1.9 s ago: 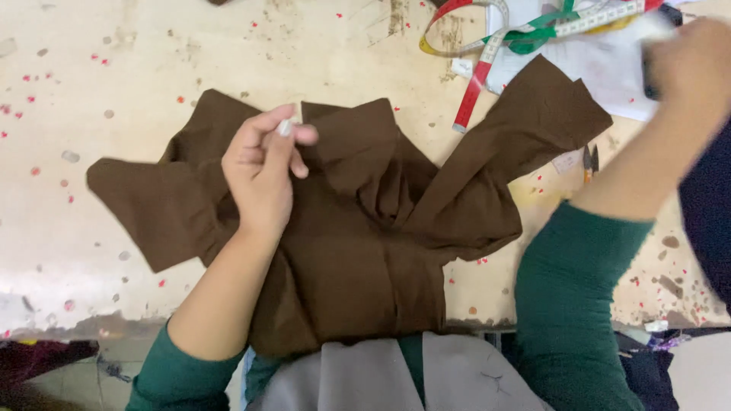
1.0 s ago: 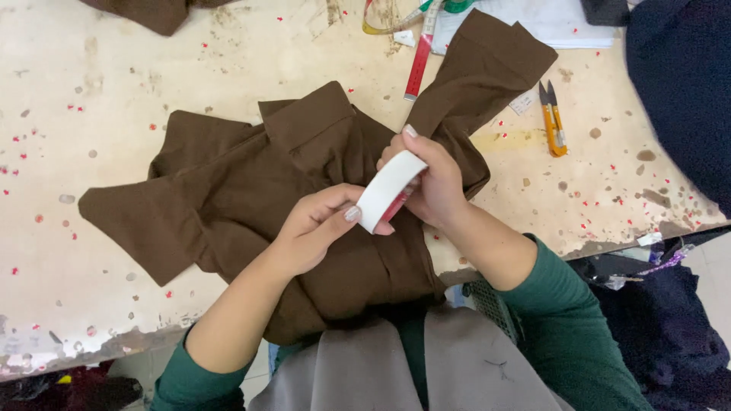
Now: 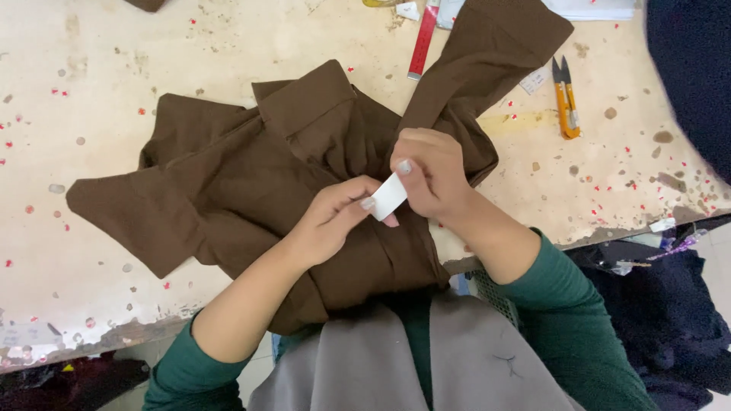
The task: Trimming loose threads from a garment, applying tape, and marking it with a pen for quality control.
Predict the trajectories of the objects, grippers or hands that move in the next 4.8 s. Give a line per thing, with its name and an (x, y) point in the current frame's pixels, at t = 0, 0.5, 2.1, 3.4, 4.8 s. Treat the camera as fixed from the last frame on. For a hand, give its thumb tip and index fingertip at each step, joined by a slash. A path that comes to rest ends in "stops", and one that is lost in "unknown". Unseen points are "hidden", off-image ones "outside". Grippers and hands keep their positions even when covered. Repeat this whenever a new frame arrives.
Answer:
white tape roll with red core: (388, 194) (387, 182) (356, 159) (394, 5) (394, 5)
small piece of white tape: hidden hidden (323, 55) hidden outside
left hand: (372, 195)/(391, 211) (377, 216)/(385, 230) (310, 153)/(319, 157) (221, 145)/(237, 104) (252, 181)/(258, 178)
right hand: (400, 156)/(398, 181) (419, 127)/(388, 140) (357, 150)/(373, 48) (385, 93)/outside (436, 111)/outside

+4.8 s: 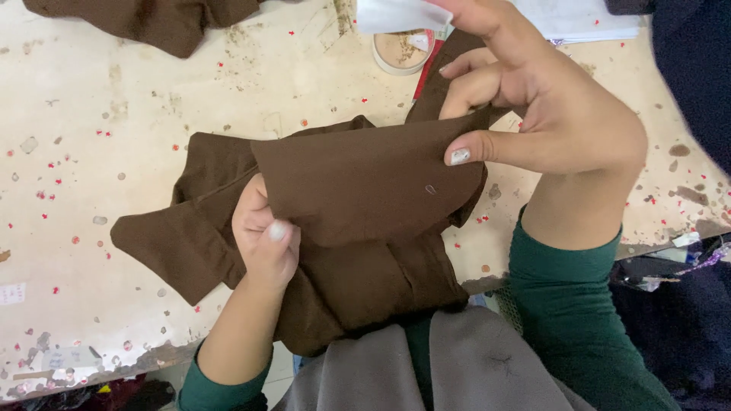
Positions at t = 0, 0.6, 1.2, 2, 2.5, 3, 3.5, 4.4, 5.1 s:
brown garment: (343, 217) (322, 228) (331, 226) (363, 251) (341, 228) (314, 244) stops
white tape roll with red core: (402, 46) (402, 46) (402, 46) (402, 46) (403, 43) (352, 161) (337, 197) (273, 158) (278, 166)
small piece of white tape: (400, 15) (324, 190) (288, 153) (299, 175) (306, 190) stops
left hand: (283, 220)/(287, 213) (299, 182)/(303, 216) (282, 179)/(299, 183) (289, 172)/(307, 197) (325, 185)/(319, 154) (281, 193)/(295, 149) (316, 216)/(347, 231) (307, 193)/(302, 209) (311, 196)/(323, 209)
right hand: (452, 151)/(441, 9) (332, 194)/(331, 180) (292, 161)/(303, 158) (315, 223)/(326, 213) (389, 87)/(396, 62) (350, 114)/(349, 131) (314, 167)/(351, 180) (311, 149)/(324, 177) (299, 171)/(285, 147)

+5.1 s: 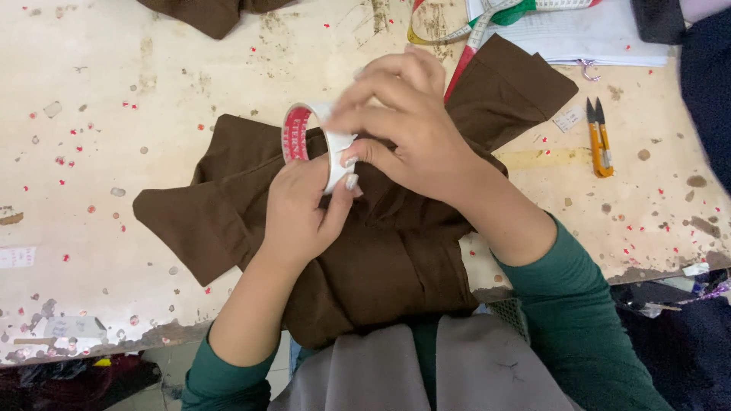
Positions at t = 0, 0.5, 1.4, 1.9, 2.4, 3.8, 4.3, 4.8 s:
brown garment: (348, 228) (348, 228) (348, 228) (348, 228) (348, 228) (338, 224) (351, 214) (390, 217)
white tape roll with red core: (319, 146) (310, 156) (322, 149) (330, 150) (235, 117) hidden (261, 143) (362, 186)
small piece of white tape: (350, 171) (350, 171) (350, 171) (350, 171) (350, 171) (300, 173) (381, 84) (585, 53)
small piece of white tape: hidden hidden hidden (335, 181) hidden (329, 158) (437, 103) (565, 38)
left hand: (348, 180)/(355, 194) (333, 186)/(348, 195) (338, 182)/(348, 191) (328, 179)/(336, 214) (258, 147)/(258, 117) (288, 143)/(287, 148) (255, 145)/(265, 135) (302, 180)/(363, 199)
right hand: (347, 151)/(331, 127) (357, 160)/(366, 148) (345, 141)/(361, 167) (341, 154)/(354, 179) (385, 100)/(390, 30) (311, 151)/(319, 141) (413, 74)/(406, 95) (399, 165)/(373, 133)

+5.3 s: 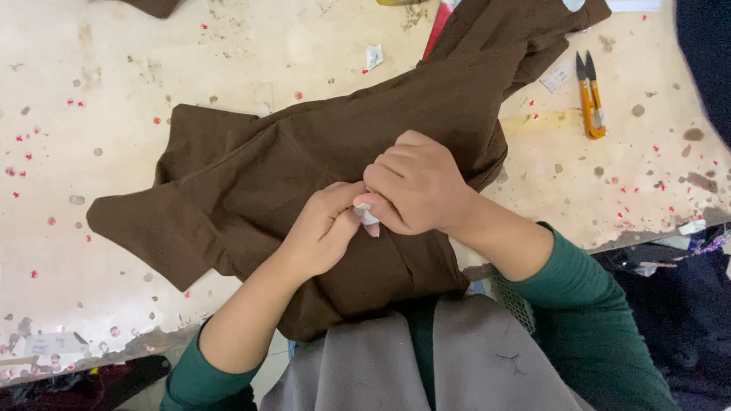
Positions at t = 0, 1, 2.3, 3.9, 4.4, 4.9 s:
brown garment: (331, 171) (331, 171) (331, 171) (331, 171) (331, 171) (395, 121)
white tape roll with red core: (369, 209) (343, 168) (172, 108) (299, 2) stops
long strip of white tape: hidden hidden (550, 54) (367, 191) (373, 193) (344, 169)
left hand: (364, 205)/(380, 226) (362, 211)/(359, 199) (191, 128)/(202, 120) (410, 291)/(392, 218) (388, 230)/(399, 186) (373, 166)/(377, 118)
right hand: (362, 199)/(380, 195) (372, 162)/(376, 160) (635, 60)/(628, 35) (361, 177)/(377, 164) unknown

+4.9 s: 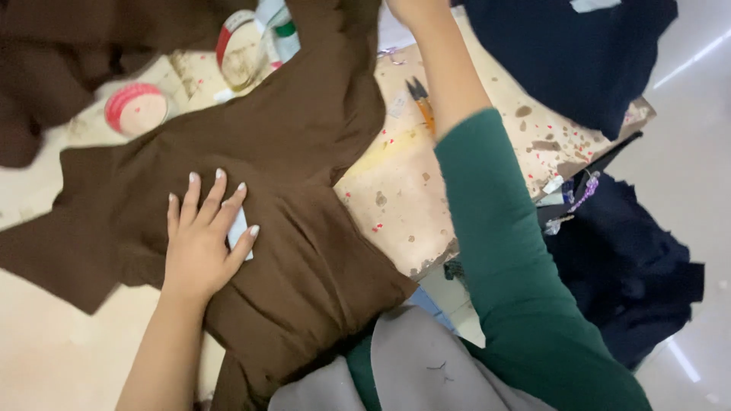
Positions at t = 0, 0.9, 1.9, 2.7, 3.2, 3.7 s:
brown garment: (268, 183) (258, 201) stops
purple pen with charm: (391, 54) hidden (261, 199) (298, 189) (299, 194) (300, 195)
left hand: (253, 230)/(242, 188) (207, 238)/(205, 212) (246, 257)/(223, 233) (248, 252)/(225, 210) stops

